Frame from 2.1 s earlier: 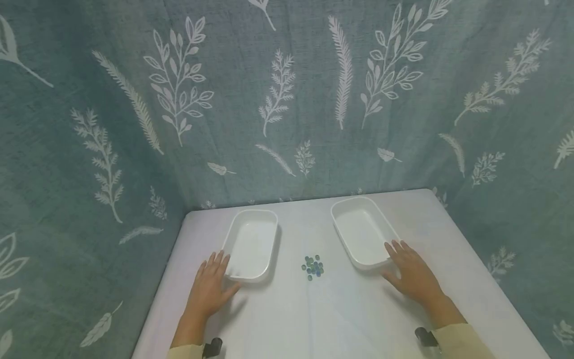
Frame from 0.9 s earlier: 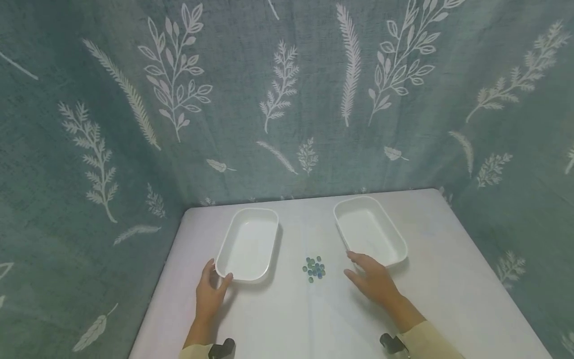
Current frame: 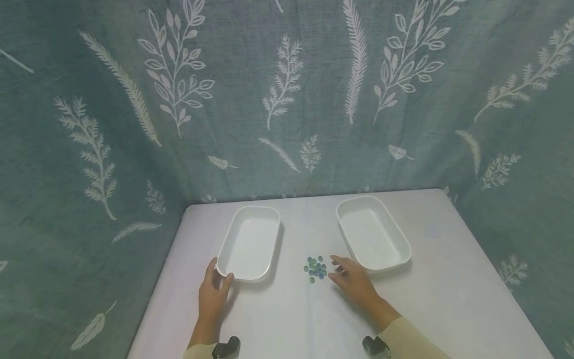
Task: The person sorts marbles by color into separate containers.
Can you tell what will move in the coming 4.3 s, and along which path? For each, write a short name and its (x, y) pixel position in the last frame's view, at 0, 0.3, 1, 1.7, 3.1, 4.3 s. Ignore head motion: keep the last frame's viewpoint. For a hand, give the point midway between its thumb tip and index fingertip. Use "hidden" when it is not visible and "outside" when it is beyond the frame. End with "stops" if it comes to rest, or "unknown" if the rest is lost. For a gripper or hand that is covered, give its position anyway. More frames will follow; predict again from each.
green glass marble: hidden hidden hidden hidden (325, 269) (310, 255)
right hand: (322, 264) (320, 265) (318, 264) (317, 269) (317, 269) (303, 253)

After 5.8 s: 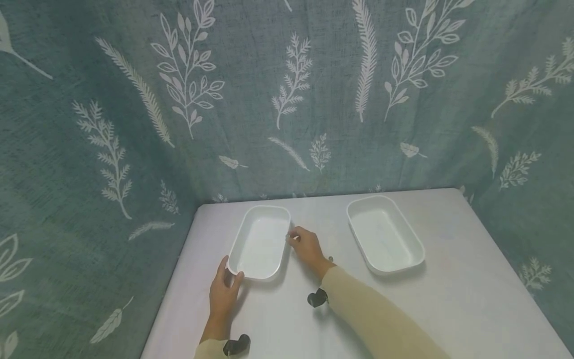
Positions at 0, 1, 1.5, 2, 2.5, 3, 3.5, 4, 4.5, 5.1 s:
green glass marble: (290, 236) (273, 227) stops
right hand: (281, 235) (281, 238) (293, 243) (310, 251) (322, 256) (326, 261) (327, 254) (324, 255) stops

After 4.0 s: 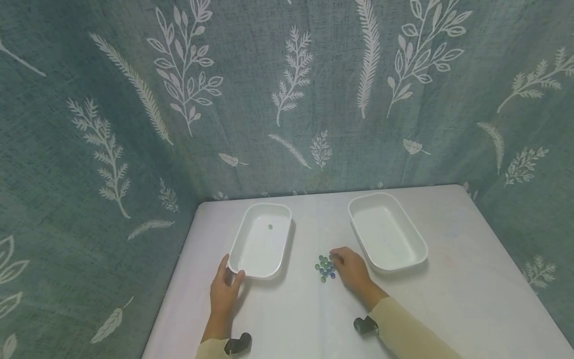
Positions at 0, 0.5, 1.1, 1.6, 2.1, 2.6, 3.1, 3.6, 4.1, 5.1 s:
green glass marble: (332, 258) (331, 258) (331, 253) (325, 250) (315, 246) (303, 242) (296, 239) (290, 238) (285, 235) (286, 231)
right hand: (325, 254) (323, 254) (324, 250) (317, 248) (306, 243) (295, 240) (288, 238) (281, 236) (279, 233) (280, 230)

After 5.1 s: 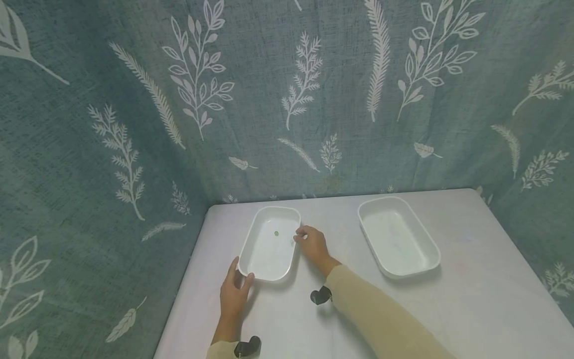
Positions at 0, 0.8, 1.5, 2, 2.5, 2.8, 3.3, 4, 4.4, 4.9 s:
green glass marble: (296, 234) (278, 235) stops
green glass marble: hidden hidden hidden hidden hidden (335, 263) (334, 262) (336, 253) (332, 251) (322, 248)
right hand: (289, 233) (299, 238) (324, 251) (329, 256) (327, 258) (326, 259) (326, 259) (329, 251) (324, 249) (313, 247)

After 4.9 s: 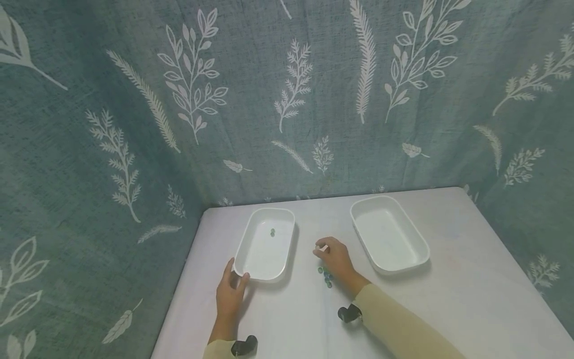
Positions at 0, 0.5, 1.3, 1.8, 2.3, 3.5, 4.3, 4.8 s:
green glass marble: (316, 247) (304, 244) (295, 237) (288, 235) (287, 233) (272, 230) stops
right hand: (307, 246) (297, 243) (288, 236) (281, 234) (280, 233) (289, 239) (315, 245) (323, 258)

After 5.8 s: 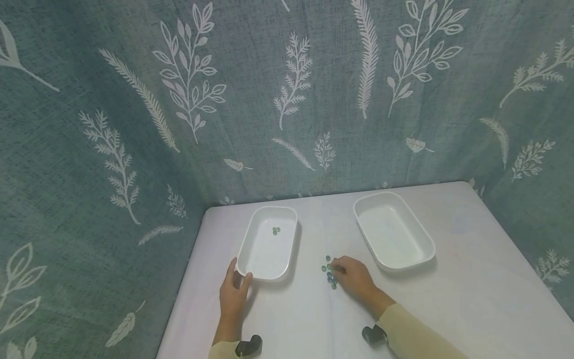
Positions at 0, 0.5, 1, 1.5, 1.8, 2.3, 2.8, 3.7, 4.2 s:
green glass marble: (333, 267) (332, 267) (331, 266) (332, 262) (331, 258) (328, 249) (323, 243) (307, 239) (301, 233)
right hand: (323, 267) (323, 267) (324, 265) (324, 260) (324, 256) (321, 248) (314, 241) (299, 238) (294, 231)

